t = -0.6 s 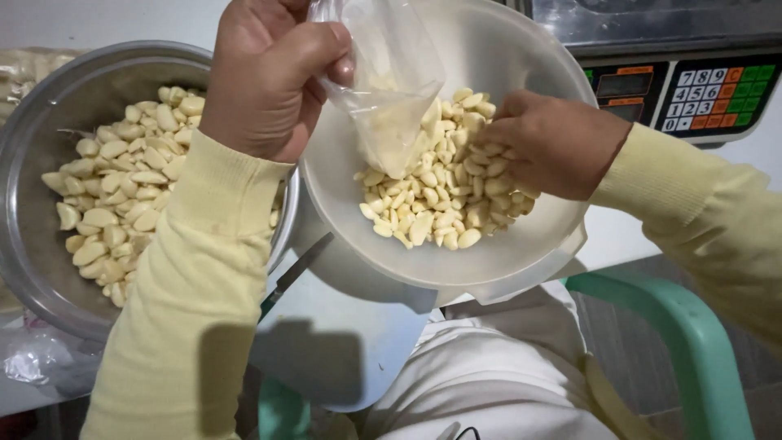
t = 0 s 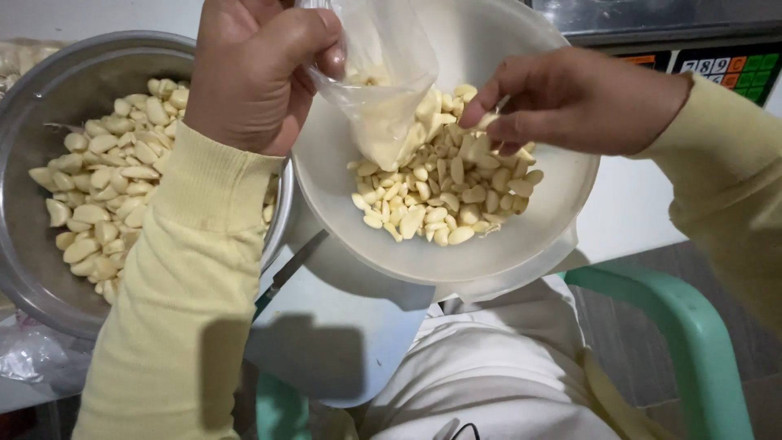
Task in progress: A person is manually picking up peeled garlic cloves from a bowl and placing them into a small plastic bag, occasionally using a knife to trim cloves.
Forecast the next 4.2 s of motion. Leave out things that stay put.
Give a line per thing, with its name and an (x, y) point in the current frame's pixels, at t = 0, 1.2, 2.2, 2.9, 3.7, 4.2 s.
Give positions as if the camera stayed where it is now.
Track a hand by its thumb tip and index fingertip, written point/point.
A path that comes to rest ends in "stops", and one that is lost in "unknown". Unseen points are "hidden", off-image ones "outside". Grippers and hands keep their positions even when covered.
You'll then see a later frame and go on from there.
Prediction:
handful of peeled garlic cloves: (491, 125) (486, 152) (485, 141) hidden hidden (487, 161)
left hand: (338, 28)/outside (340, 36)/(334, 16) (340, 32)/(353, 1) (339, 39)/(329, 7) (344, 35)/(344, 5) (346, 42)/outside
right hand: (492, 129)/(465, 123) (507, 151)/(477, 156) (483, 133)/(467, 150) (454, 166)/(470, 161) (486, 151)/(501, 136) (477, 183)/(468, 156)

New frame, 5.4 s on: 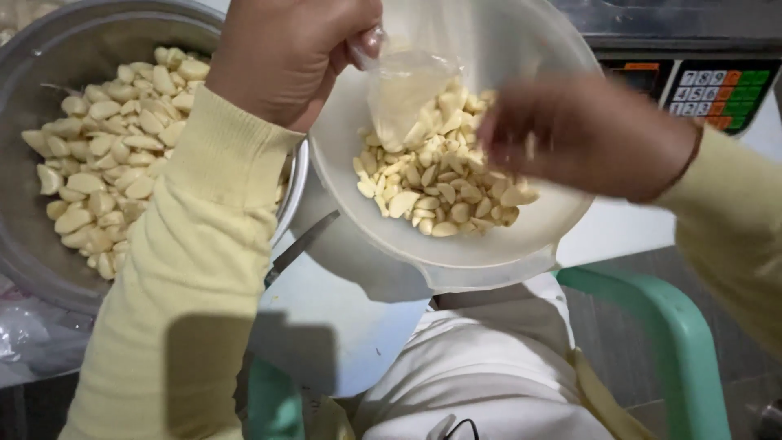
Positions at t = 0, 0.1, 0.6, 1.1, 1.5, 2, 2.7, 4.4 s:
small clear plastic bag of garlic: (411, 76) (413, 79) (415, 82) (409, 78) (414, 80) (417, 78) (418, 68) (388, 42)
handful of peeled garlic cloves: hidden hidden (512, 169) (468, 166) hidden hidden (489, 67) hidden
left hand: (378, 24)/(363, 36) (380, 24)/(362, 33) (378, 17)/(361, 34) (377, 26)/(362, 34) (376, 29)/(363, 39) (380, 21)/(371, 39) (387, 33)/(378, 11) outside
right hand: (493, 159)/(486, 149) (506, 213)/(495, 191) (484, 187)/(475, 186) (466, 180)/(459, 164) (433, 204)/(412, 183) (428, 223)/(420, 194) (494, 57)/(468, 43) (433, 120)/(428, 106)

